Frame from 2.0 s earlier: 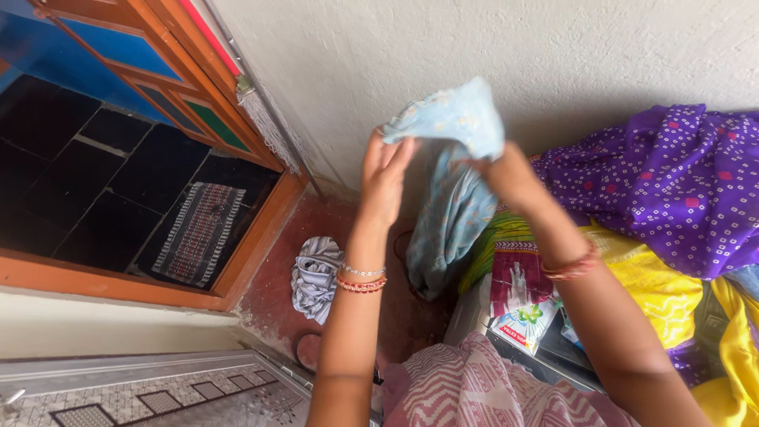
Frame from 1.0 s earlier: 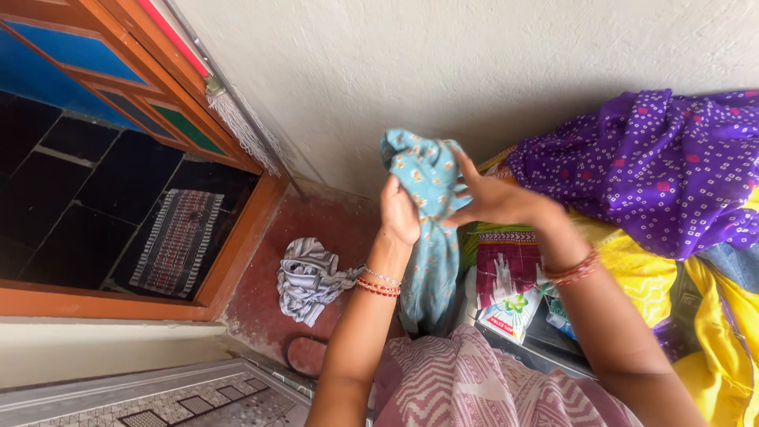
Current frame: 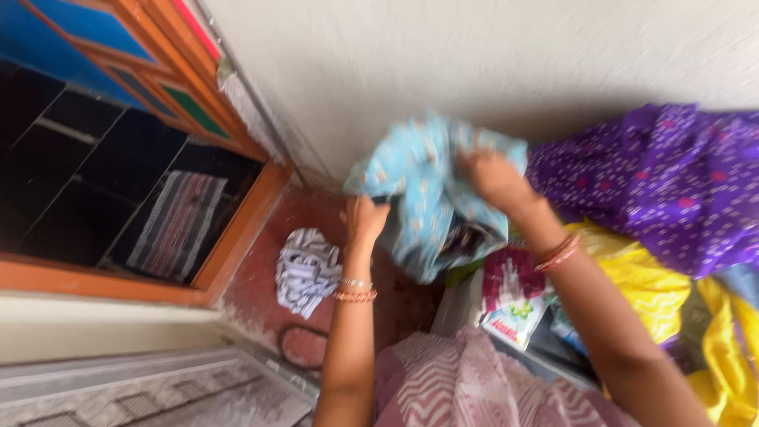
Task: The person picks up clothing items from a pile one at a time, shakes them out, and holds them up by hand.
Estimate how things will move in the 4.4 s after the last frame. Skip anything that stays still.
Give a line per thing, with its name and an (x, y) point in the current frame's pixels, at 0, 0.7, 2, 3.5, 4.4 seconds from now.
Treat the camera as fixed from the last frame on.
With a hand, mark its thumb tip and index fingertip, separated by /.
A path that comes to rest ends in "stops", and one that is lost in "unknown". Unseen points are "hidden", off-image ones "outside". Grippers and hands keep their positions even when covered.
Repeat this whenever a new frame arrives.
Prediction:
light blue floral garment: (433, 190) (642, 117) outside outside outside
purple dotted saree with yellow border: (664, 190) (664, 190) (664, 190) (721, 202) (726, 225)
left hand: (396, 202)/(366, 178) (542, 116)/(541, 87) outside (599, 131)/(608, 118) (517, 162)/(513, 140)
right hand: (472, 160)/(466, 142) (579, 215)/(665, 164) outside (726, 233)/outside (551, 197)/(555, 160)

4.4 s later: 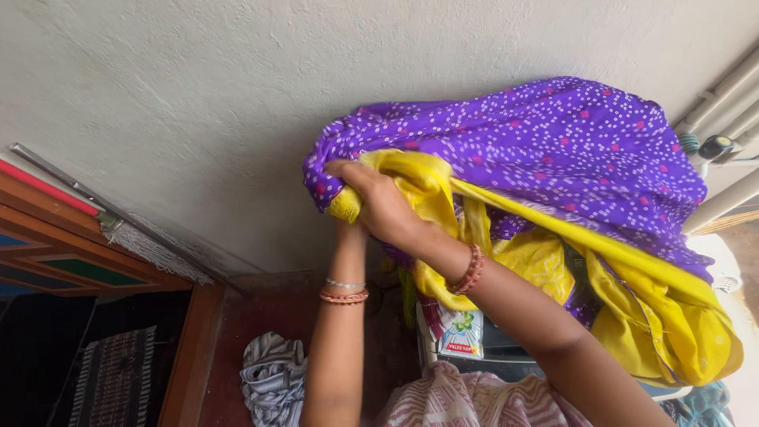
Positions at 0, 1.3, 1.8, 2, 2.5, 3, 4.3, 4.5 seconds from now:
purple dotted saree with yellow border: (534, 160) (528, 158) (549, 154) (553, 162) (524, 173) (526, 180) (526, 128) (526, 128)
yellow blouse with purple piping: (652, 332) (652, 332) (652, 332) (652, 332) (652, 332) (619, 322) outside (688, 200)
left hand: (355, 182)/(345, 166) (445, 129)/(458, 108) (515, 169)/(541, 140) (607, 226)/(644, 152) (549, 158)/(537, 159) (528, 225)/(538, 220) (514, 238)/(517, 222) (511, 198)/(525, 195)
right hand: (353, 196)/(333, 169) (579, 213)/(591, 180) outside/(752, 224) outside (648, 258)/(646, 229) (588, 284)/(593, 250) outside outside

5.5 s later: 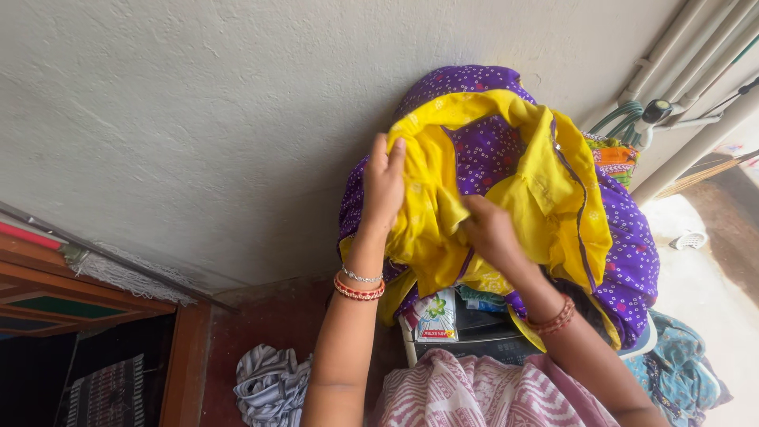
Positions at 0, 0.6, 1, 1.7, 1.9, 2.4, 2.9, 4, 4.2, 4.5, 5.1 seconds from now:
yellow blouse with purple piping: (498, 196) (493, 194) (475, 199) (486, 208) (455, 199) (495, 199) (473, 216) (449, 233) (440, 232) (443, 234) (314, 313)
left hand: (398, 140)/(402, 149) (469, 210)/(455, 190) (398, 172)/(409, 166) (411, 175)/(421, 170) (367, 152)/(374, 154) (514, 248)/(498, 214) (422, 185)/(458, 171) (415, 195)/(425, 212) (419, 210)/(417, 234) (432, 249)/(411, 220) (303, 251)/(292, 241)
right hand: (462, 221)/(468, 194) (506, 165)/(487, 158) (508, 179)/(494, 175) (496, 181)/(474, 171) (522, 182)/(517, 176) (522, 200)/(518, 185) (508, 230)/(487, 191) (461, 208)/(471, 190) (450, 232)/(448, 197) (492, 196)/(489, 170) (317, 259)/(304, 239)

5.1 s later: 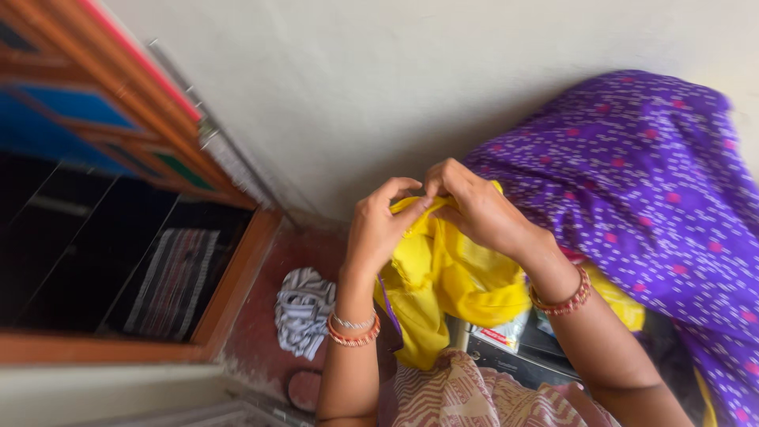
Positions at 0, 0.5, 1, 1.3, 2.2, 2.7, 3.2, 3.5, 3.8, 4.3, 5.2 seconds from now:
yellow blouse with purple piping: (445, 267) (372, 247) (393, 211) (449, 198) (429, 173) (451, 230) (444, 218) (439, 216) (451, 240) (565, 237) outside
left hand: (429, 200)/(419, 187) (325, 215)/(324, 204) (236, 211)/(224, 191) (240, 210)/(218, 194) (369, 151)/(387, 139) (437, 165)/(438, 173) (433, 154)/(435, 149) (451, 166)/(449, 133) (460, 220)/(456, 179) (535, 249)/(539, 190) outside
right hand: (437, 214)/(435, 190) (375, 218)/(350, 205) (511, 142)/(490, 139) (659, 128)/(638, 134) (480, 175)/(458, 166) (470, 172)/(451, 137) (469, 168)/(467, 143) (466, 192)/(468, 124) (505, 166)/(502, 144) (716, 165)/(718, 157) outside

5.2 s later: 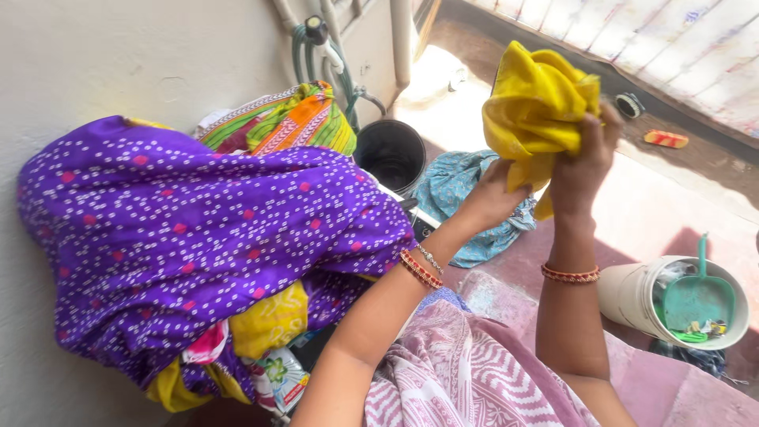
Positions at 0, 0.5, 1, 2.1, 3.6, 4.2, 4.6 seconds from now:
purple dotted saree with yellow border: (208, 231) (208, 231) (225, 240) (213, 322) (242, 329) (205, 385) (205, 385)
yellow blouse with purple piping: (540, 109) (497, 233) stops
pink and white tie-dye cloth: (208, 344) (208, 344) (208, 344) (208, 344) (208, 344) (129, 283) (242, 203)
left hand: (526, 187)/(515, 156) (440, 161)/(432, 138) (308, 275)/(293, 264) (296, 383)/(299, 355) (290, 340)/(294, 334) (180, 289)/(177, 284) (198, 287)/(110, 281)
right hand: (559, 140)/(571, 118) (435, 159)/(432, 143) (311, 173)/(323, 167) (205, 215)/(210, 193) (206, 293)/(201, 272) (198, 290)/(185, 247) (260, 210)/(264, 174)

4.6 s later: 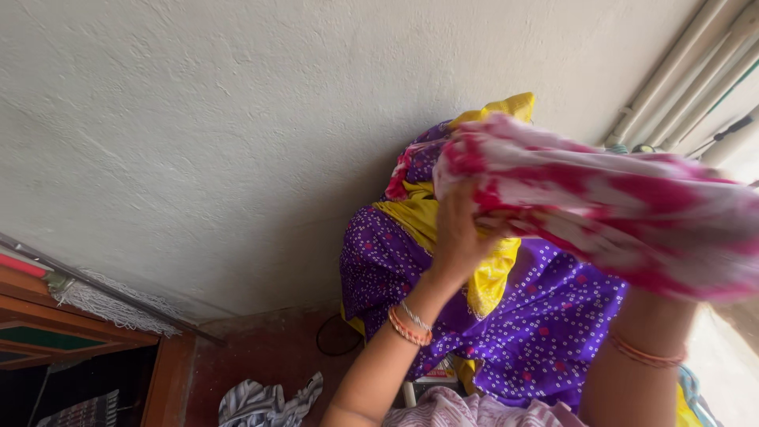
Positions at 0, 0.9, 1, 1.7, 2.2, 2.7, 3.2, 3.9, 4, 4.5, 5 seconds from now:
purple dotted saree with yellow border: (486, 291) (477, 297) (469, 291) (465, 278) (448, 290) (440, 247) stops
pink and white tie-dye cloth: (593, 202) (547, 248) (556, 250) (543, 244) (602, 231) (659, 321) (726, 285) outside outside outside (677, 361)
left hand: (508, 228)/(476, 180) (507, 231)/(502, 193) (465, 217)/(475, 191) (465, 221)/(485, 201) (382, 210)/(386, 203) (515, 165)/(516, 153) (604, 235)/(634, 177) outside outside outside (648, 270)/(648, 256)
right hand: (568, 216)/(580, 195) (592, 230)/(585, 225) (619, 222)/(613, 208) (509, 235)/(527, 189) (691, 200)/(695, 177) (692, 229)/(731, 176) outside outside outside outside (659, 261)/(654, 246)

